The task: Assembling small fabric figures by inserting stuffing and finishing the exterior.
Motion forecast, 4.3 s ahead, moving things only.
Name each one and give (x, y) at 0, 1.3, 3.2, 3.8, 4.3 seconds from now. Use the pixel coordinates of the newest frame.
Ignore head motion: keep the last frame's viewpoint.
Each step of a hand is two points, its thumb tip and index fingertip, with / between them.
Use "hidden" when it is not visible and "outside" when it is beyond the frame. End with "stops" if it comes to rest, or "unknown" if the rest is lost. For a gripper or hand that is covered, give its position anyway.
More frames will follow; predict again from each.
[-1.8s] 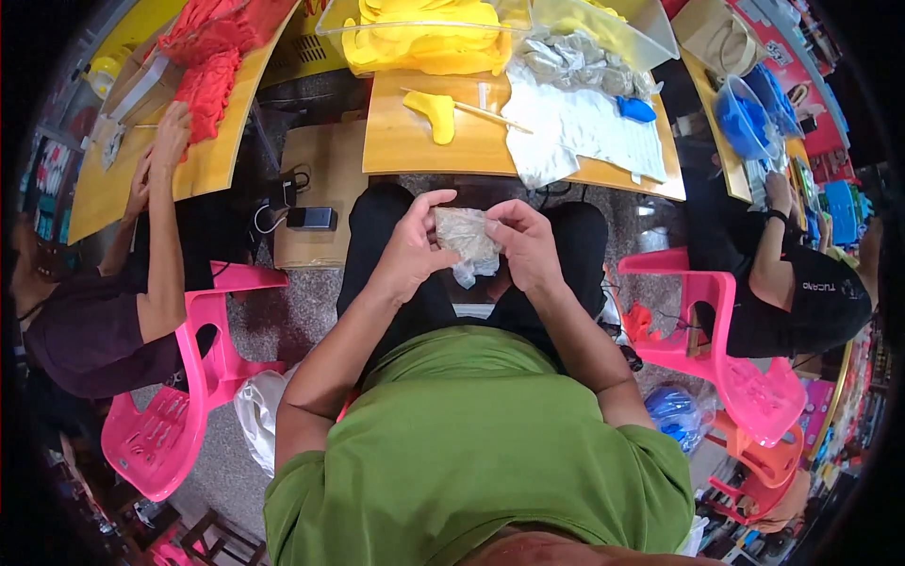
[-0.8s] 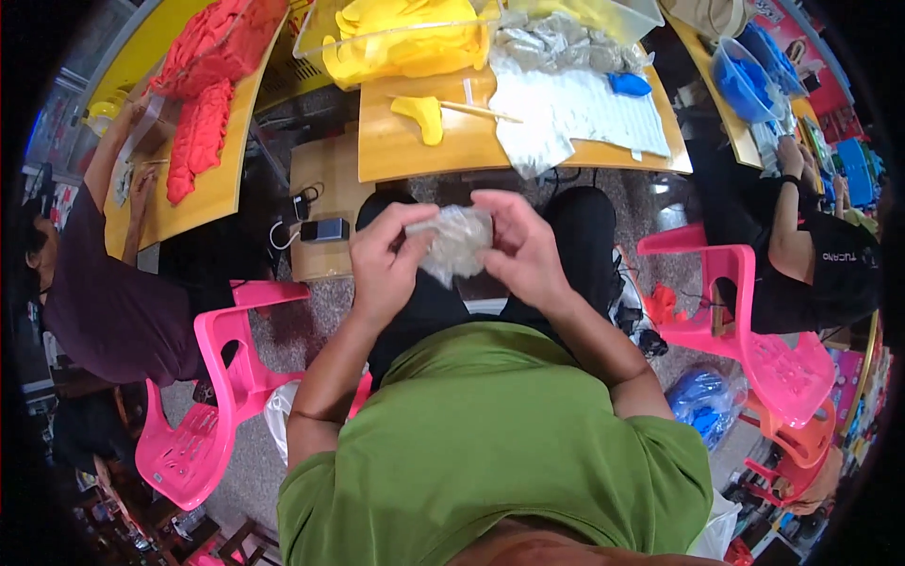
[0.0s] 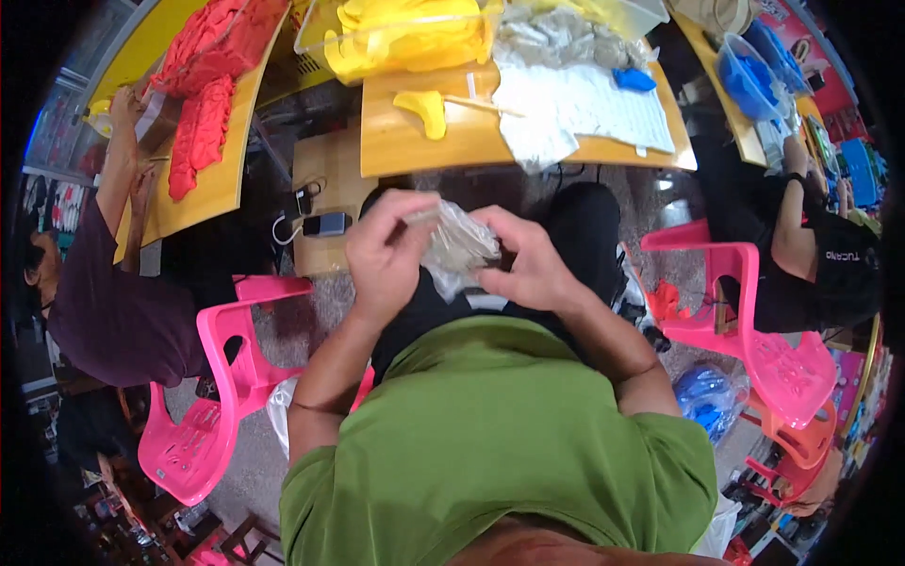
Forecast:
clear plastic pouch of beige stuffing: (457, 246) (460, 251) (447, 247) (460, 249) (481, 210)
left hand: (432, 219)/(429, 200) (433, 230)/(469, 218) (407, 214)/(444, 209) (443, 203)/(447, 177) (439, 99)/(417, 105)
right hand: (477, 272)/(461, 232) (453, 266)/(444, 263) (456, 258)/(454, 247) (446, 238)/(440, 216) (489, 201)/(471, 196)

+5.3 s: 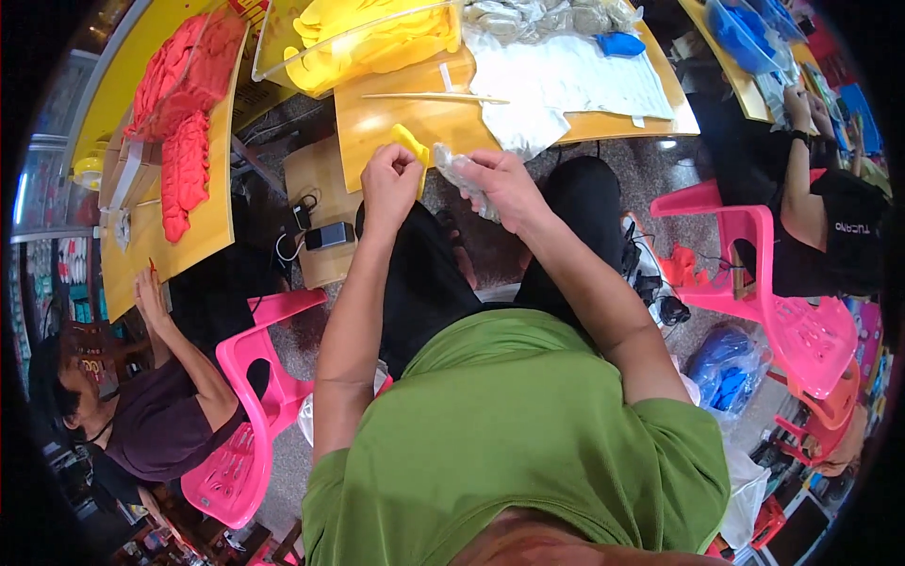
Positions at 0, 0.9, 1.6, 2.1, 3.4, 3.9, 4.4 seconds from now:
clear plastic pouch of beige stuffing: (464, 180) (457, 172) (470, 180) (461, 188) (468, 180) (475, 198) (463, 223)
yellow fabric figure shell: (413, 147) (429, 144) (435, 144) (437, 142) (435, 162) (446, 186) (441, 184)
left hand: (413, 164)/(410, 165) (428, 161)/(425, 154) (443, 172)/(439, 165) (444, 169)/(437, 166) (448, 183)/(439, 183) (445, 183)/(435, 172) (428, 192)/(440, 182)
right hand: (454, 163)/(449, 171) (449, 152)/(449, 164) (463, 152)/(458, 156) (453, 159)/(442, 160) (458, 180)/(467, 171) (457, 183)/(459, 176) (455, 201)/(454, 193)

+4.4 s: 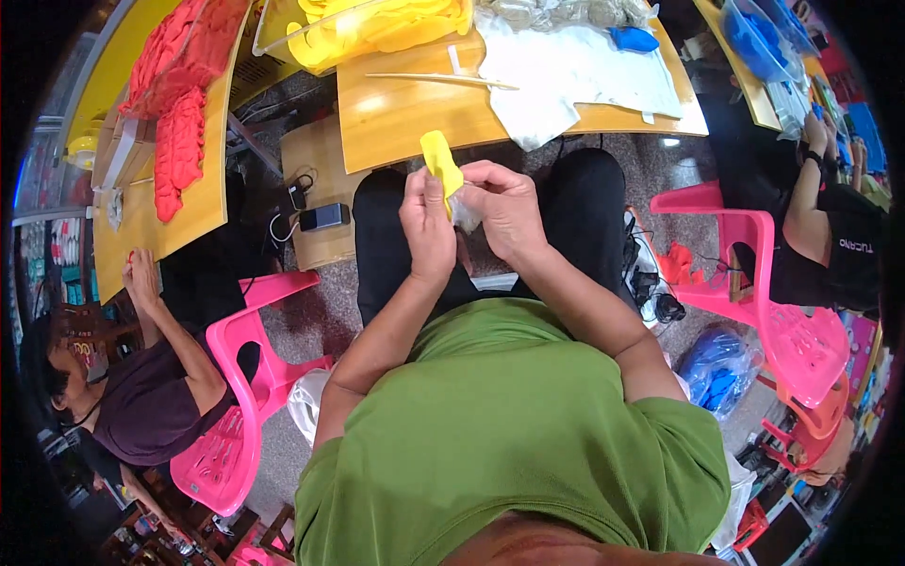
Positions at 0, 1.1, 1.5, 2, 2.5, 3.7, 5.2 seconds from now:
clear plastic pouch of beige stuffing: (465, 209) (476, 212) (458, 219) (453, 220) (464, 222) (455, 208) (440, 221)
yellow fabric figure shell: (444, 168) (454, 200) (425, 208) (428, 204) (434, 217) (450, 245) (439, 202)
left hand: (430, 176)/(443, 166) (476, 217)/(462, 185) (419, 188)/(422, 186) (428, 190)/(436, 184) (434, 195)/(444, 195) (444, 219)/(460, 205) (417, 202)/(427, 188)
right hand: (458, 187)/(458, 178) (466, 202)/(470, 199) (453, 213)/(459, 207) (448, 219)/(447, 210) (454, 220)/(457, 202) (458, 225)/(443, 188) (450, 217)/(453, 210)

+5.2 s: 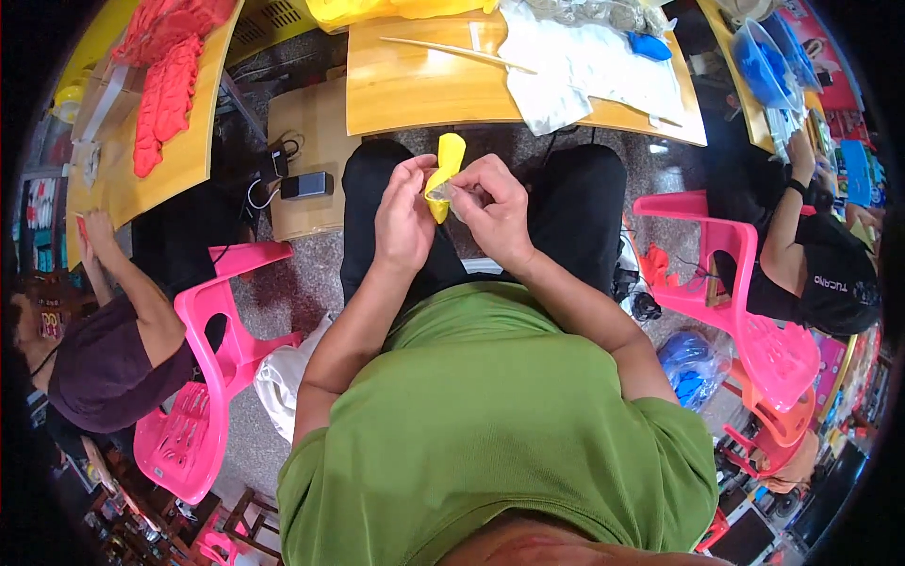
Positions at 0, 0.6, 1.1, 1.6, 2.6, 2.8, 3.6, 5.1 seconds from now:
clear plastic pouch of beige stuffing: (444, 194) (457, 200) hidden hidden (467, 182) (454, 192) hidden (451, 205)
left hand: (422, 172)/(433, 158) (433, 180)/(438, 163) (451, 187)/(440, 164) (451, 189)/(441, 191) (437, 184)/(440, 181) (426, 177)/(434, 171) (445, 196)/(444, 181) (438, 179)/(437, 164)

